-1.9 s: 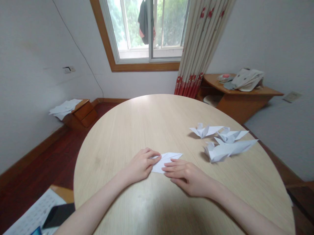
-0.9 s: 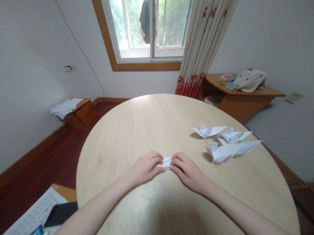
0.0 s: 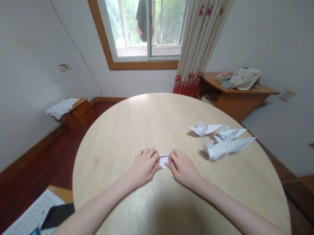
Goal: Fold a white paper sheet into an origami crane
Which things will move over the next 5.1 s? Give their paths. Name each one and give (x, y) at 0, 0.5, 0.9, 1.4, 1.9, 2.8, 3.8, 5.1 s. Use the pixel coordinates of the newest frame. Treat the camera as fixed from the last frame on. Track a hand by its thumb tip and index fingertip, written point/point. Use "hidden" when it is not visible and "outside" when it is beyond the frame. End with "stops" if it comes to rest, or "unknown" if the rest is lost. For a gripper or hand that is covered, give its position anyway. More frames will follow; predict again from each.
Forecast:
right hand: (167, 162)/(170, 164) (170, 162)/(174, 162) (174, 162)/(175, 161) (175, 160)/(172, 161) (176, 163)/(164, 165) (167, 167)/(166, 167) (168, 160)/(167, 165) (169, 164)/(161, 159)

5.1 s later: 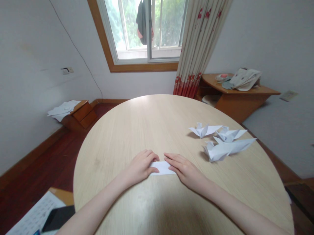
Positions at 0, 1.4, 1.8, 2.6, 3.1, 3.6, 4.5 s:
left hand: (159, 170)/(158, 163) (160, 165)/(157, 170) (162, 169)/(160, 170) (162, 168)/(164, 169) (164, 170)/(165, 168) (162, 165)/(163, 167) (159, 161)/(161, 163)
right hand: (170, 166)/(162, 160) (172, 168)/(168, 171) (170, 170)/(167, 173) (169, 169)/(166, 171) (168, 167)/(166, 169) (170, 164)/(164, 165) (172, 167)/(160, 164)

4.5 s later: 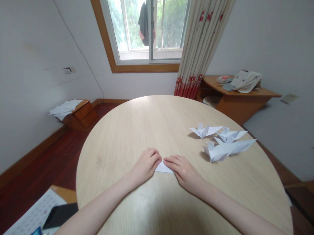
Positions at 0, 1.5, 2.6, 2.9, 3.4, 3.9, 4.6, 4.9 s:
white folded origami paper: (163, 167) (164, 166) (169, 170) stops
left hand: (160, 160)/(162, 163) (158, 176)/(164, 163) (161, 171)/(168, 163) (163, 172)/(169, 162) (165, 167)/(166, 168) (165, 163)/(163, 161) (162, 162)/(163, 148) (163, 161)/(161, 143)
right hand: (173, 167)/(161, 164) (171, 162)/(166, 149) (173, 162)/(163, 157) (173, 165)/(163, 155) (170, 166)/(163, 163) (170, 162)/(168, 164) (171, 161)/(167, 150) (171, 162)/(166, 157)

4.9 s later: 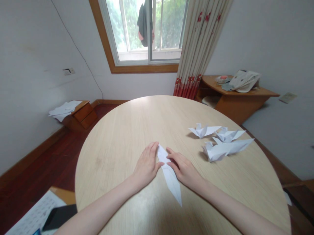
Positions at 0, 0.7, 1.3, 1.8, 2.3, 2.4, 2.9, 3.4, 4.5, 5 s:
white folded origami paper: (168, 172) (169, 172) (164, 162) (164, 162) (164, 162) (164, 162) (163, 163) (165, 162) (164, 158) (165, 160)
left hand: (162, 161)/(160, 143) (163, 161)/(162, 156) (164, 164)/(161, 156) (164, 165)/(160, 158) (163, 162)/(159, 160) (160, 159)/(159, 160) (160, 161)/(157, 159) (159, 161)/(158, 160) (156, 159)/(158, 163) (157, 161)/(163, 158)

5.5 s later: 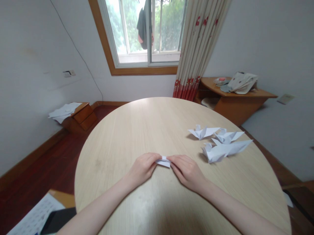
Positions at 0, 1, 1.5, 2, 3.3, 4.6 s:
white folded origami paper: (164, 162) (162, 164) (166, 175) (161, 183) (163, 161) (163, 160)
left hand: (158, 162)/(162, 160) (154, 166)/(161, 167) (157, 161)/(160, 163) (155, 161)/(160, 163) (161, 169)/(161, 169) (161, 165)/(159, 148)
right hand: (174, 164)/(165, 160) (172, 173)/(162, 168) (170, 178)/(163, 175) (171, 182)/(160, 179) (170, 168)/(167, 172) (168, 163)/(165, 152)

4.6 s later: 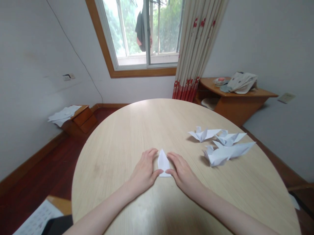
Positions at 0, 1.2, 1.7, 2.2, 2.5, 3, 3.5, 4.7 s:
white folded origami paper: (163, 164) (163, 165) (164, 162) (167, 161) (167, 158) (170, 160) (171, 159) (165, 159)
left hand: (161, 169)/(159, 152) (166, 179)/(164, 164) (161, 171)/(163, 167) (161, 170)/(165, 166) (158, 167)/(161, 165) (160, 170)/(165, 167) (164, 171)/(167, 166) (162, 167)/(159, 151)
right hand: (169, 167)/(165, 155) (171, 168)/(164, 165) (173, 164)/(167, 157) (174, 162)/(173, 161) (173, 162)/(178, 163) (168, 166)/(167, 167) (168, 167)/(165, 165) (170, 166)/(167, 158)

